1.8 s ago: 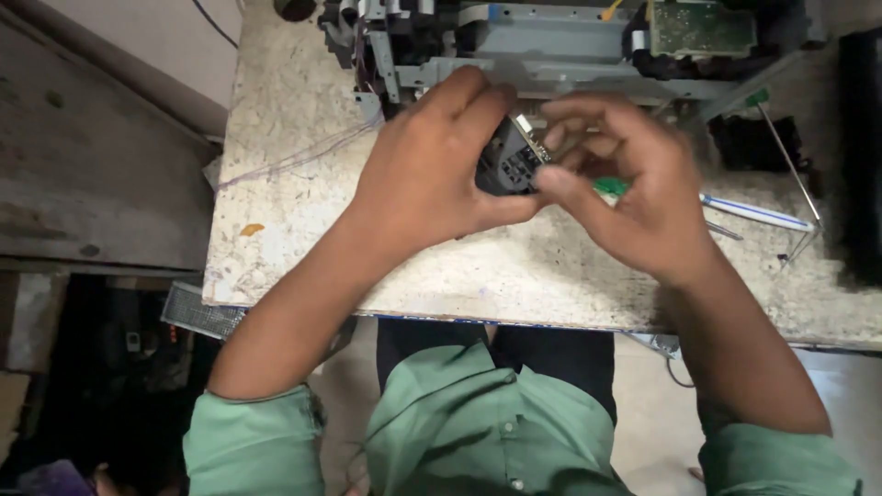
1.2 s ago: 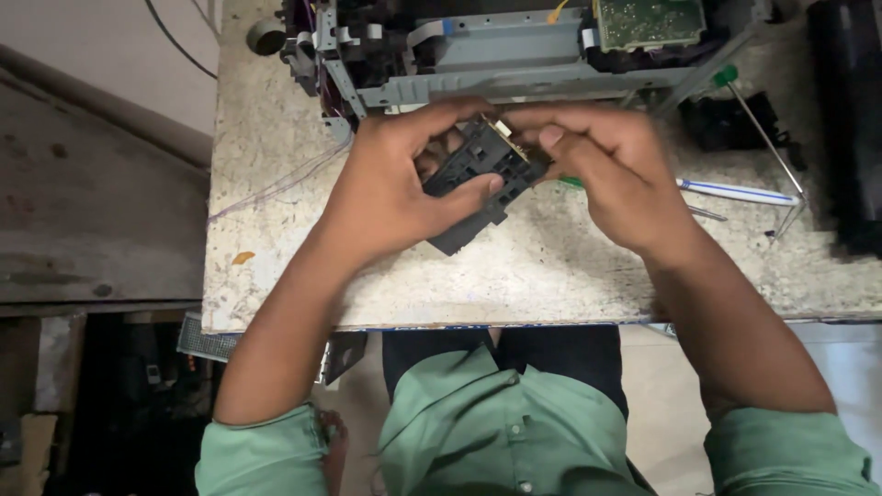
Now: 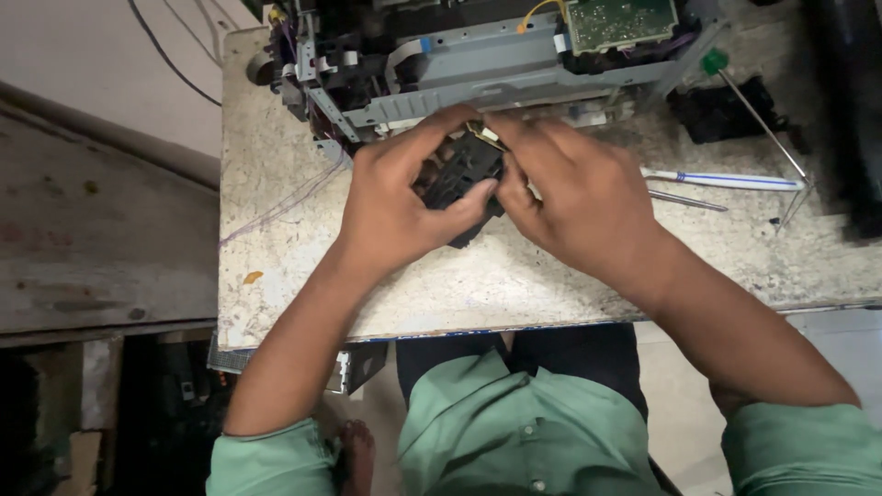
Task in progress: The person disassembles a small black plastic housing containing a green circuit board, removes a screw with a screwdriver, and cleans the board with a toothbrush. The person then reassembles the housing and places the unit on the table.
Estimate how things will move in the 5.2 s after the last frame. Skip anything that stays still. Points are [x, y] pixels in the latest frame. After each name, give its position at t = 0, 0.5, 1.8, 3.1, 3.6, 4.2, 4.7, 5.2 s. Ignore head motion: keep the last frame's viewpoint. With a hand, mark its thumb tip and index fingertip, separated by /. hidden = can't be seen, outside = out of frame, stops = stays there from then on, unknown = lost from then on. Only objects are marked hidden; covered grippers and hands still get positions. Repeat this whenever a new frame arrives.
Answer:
black plastic housing with green circuit board: [466, 179] [586, 163] [498, 176] [211, 223] [183, 216] [216, 230] [205, 181] [186, 192]
left hand: [485, 190]/[470, 114] [604, 171]/[586, 106] [512, 172]/[488, 122] [171, 205]/[118, 107] [148, 192]/[98, 93] [177, 220]/[207, 152] [186, 187]/[181, 117] [204, 206]/[179, 155]
right hand: [509, 171]/[496, 120] [624, 149]/[628, 108] [571, 131]/[533, 92] [309, 178]/[284, 147] [259, 178]/[243, 144] [231, 152]/[238, 138] [222, 139]/[236, 100] [196, 165]/[199, 151]

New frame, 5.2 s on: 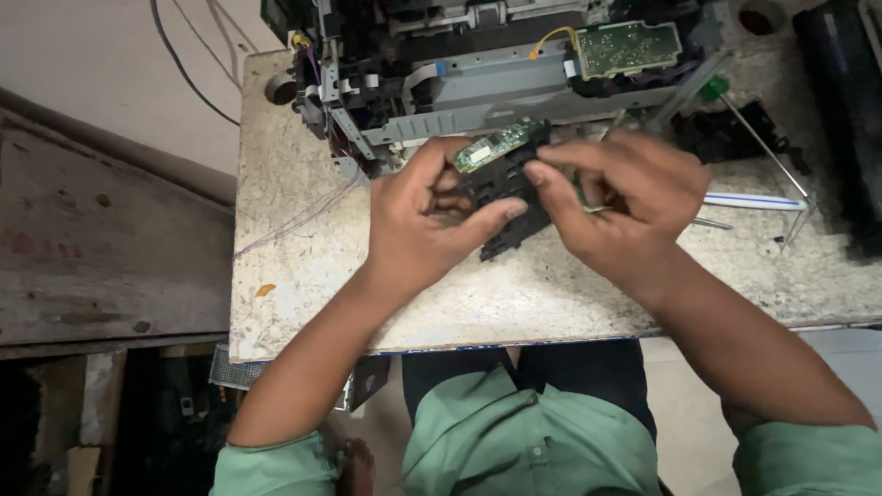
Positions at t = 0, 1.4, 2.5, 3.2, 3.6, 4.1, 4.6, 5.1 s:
black plastic housing with green circuit board: [504, 187] [346, 232] [335, 237] [347, 253] [380, 275] [391, 272] [418, 257] [421, 250]
left hand: [512, 203]/[487, 151] [362, 257]/[369, 246] [339, 256]/[326, 249] [348, 280]/[320, 241] [391, 290]/[371, 244] [407, 291]/[388, 249] [429, 280]/[429, 232] [427, 276]/[439, 233]
right hand: [536, 159]/[550, 143] [400, 253]/[404, 231] [363, 265]/[369, 237] [367, 280]/[373, 249] [391, 269]/[397, 268] [407, 261]/[402, 262] [477, 238]/[474, 226] [571, 196]/[566, 183]

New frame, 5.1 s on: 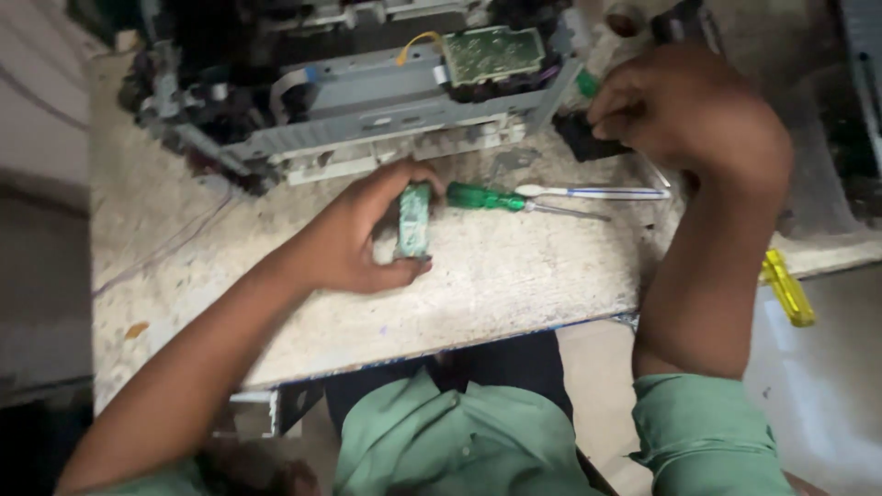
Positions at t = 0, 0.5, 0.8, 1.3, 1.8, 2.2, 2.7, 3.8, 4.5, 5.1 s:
black plastic housing with green circuit board: [412, 222] [362, 257] [350, 248] [350, 240] [361, 241] [373, 264] [401, 264] [424, 249] [429, 246] [425, 242]
screwdriver with translucent green handle: [526, 205] [526, 205] [526, 205] [479, 194] [481, 163] [471, 121] [551, 158] [592, 159] [590, 156] [585, 151]
left hand: [425, 264]/[441, 188] [381, 309]/[396, 222] [366, 297]/[380, 216] [362, 296]/[380, 200] [356, 293]/[397, 204] [369, 320]/[409, 241] [383, 310]/[424, 226] [404, 286]/[428, 215] [406, 283]/[434, 207] [405, 282]/[428, 205]
right hand: [614, 125]/[605, 107] [599, 132]/[612, 106] [585, 132]/[606, 108] [477, 199]/[470, 171] [464, 174]/[474, 148] [466, 132]/[476, 85] [598, 159]/[589, 132] [690, 124]/[663, 93] [696, 111]/[670, 88] [685, 107]/[664, 85]

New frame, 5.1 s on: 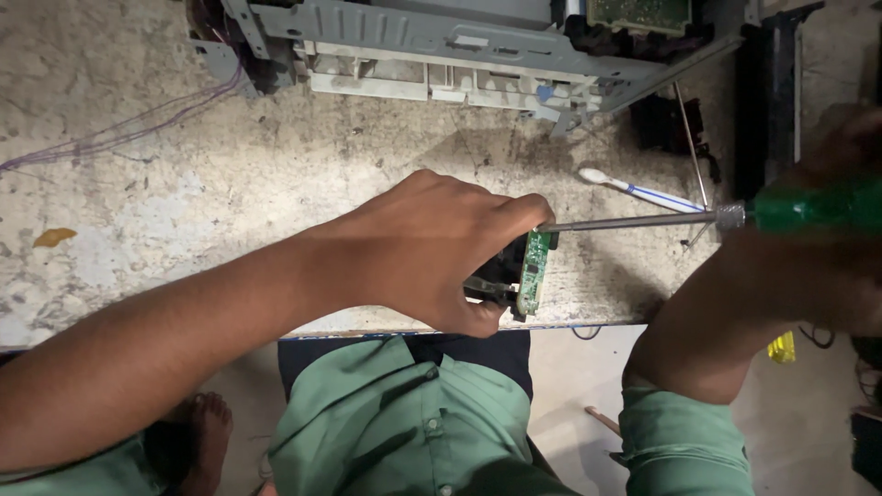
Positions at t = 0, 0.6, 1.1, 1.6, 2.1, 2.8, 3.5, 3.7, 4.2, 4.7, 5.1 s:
black plastic housing with green circuit board: [518, 273] [519, 268] [518, 268] [513, 269] [526, 266] [519, 261] [508, 254] [506, 254] [508, 252] [500, 248] [494, 251]
screwdriver with translucent green handle: [739, 215] [737, 206] [730, 199] [714, 223] [708, 220] [692, 216] [655, 179] [677, 189] [672, 182] [625, 157] [629, 157]
left hand: [482, 315]/[532, 227] [479, 306]/[527, 223] [479, 304]/[529, 225] [478, 309]/[529, 227] [497, 312]/[553, 230] [497, 302]/[556, 227] [484, 291]/[540, 216] [482, 292]/[538, 215] [484, 291]/[539, 209] [475, 292]/[524, 207] [470, 295]/[515, 215]
right hand: outside outside outside outside outside [872, 202]/[858, 167] [718, 170]/[764, 119] [723, 180]/[744, 143] [647, 225]/[664, 139] [608, 188]/[600, 144] [559, 215]/[571, 173]

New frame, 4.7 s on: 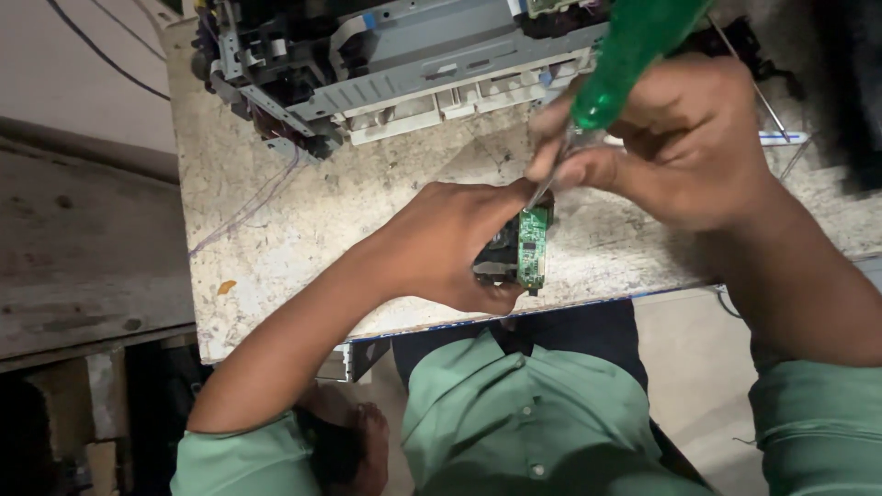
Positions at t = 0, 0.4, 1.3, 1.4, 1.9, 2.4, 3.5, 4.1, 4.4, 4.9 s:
black plastic housing with green circuit board: [520, 248] [513, 252] [512, 255] [511, 252] [508, 238] [502, 229] [500, 228] [505, 231] [500, 232] [496, 232]
screwdriver with translucent green handle: [582, 131] [595, 128] [561, 136] [592, 139] [608, 109] [603, 111] [558, 104] [592, 143] [595, 132] [585, 87]
left hand: [504, 295]/[535, 201] [498, 299]/[526, 212] [499, 301]/[527, 208] [493, 299]/[523, 203] [497, 280]/[524, 192] [490, 278]/[511, 187] [489, 275]/[519, 174] [490, 279]/[511, 193] [489, 281]/[510, 191] [483, 281]/[512, 178]
right hand: [568, 168]/[556, 125] [538, 206]/[538, 161] [532, 200]/[520, 163] [554, 186]/[540, 167] [544, 167]/[570, 132] [529, 155]/[556, 127] [529, 148]/[522, 139] [528, 191]/[555, 159] [528, 183]/[561, 142] [545, 140]/[523, 112]

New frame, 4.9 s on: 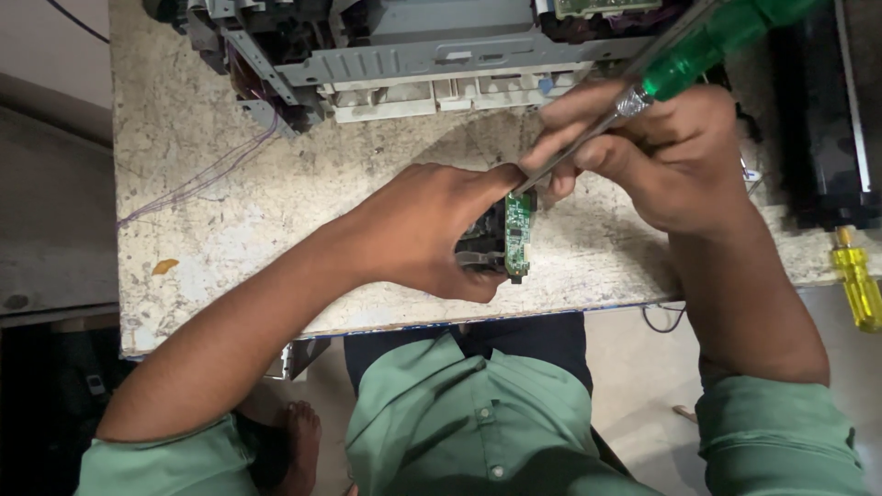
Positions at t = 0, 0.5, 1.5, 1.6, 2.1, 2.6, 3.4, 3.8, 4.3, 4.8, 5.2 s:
black plastic housing with green circuit board: [504, 236] [508, 235] [487, 234] [485, 236] [483, 235] [480, 236] [479, 237] [478, 234] stops
screwdriver with translucent green handle: [637, 98] [651, 144] [614, 126] [603, 161] [556, 173] [549, 176] [550, 173] [548, 168] [544, 164] stops
left hand: [485, 285]/[527, 182] [491, 285]/[517, 193] [480, 254]/[503, 184] [482, 259]/[497, 181] [482, 266]/[487, 180] [485, 265]/[479, 184] [479, 264]/[484, 182] [477, 258]/[483, 178] [476, 258]/[482, 174] stops
right hand: [586, 146]/[563, 114] [561, 180]/[589, 154] [579, 149]/[569, 146] [567, 169]/[562, 175] [538, 196]/[531, 194] [532, 200]/[532, 210] [531, 196]/[526, 199] [530, 194]/[529, 199] [520, 189]/[524, 196] stops

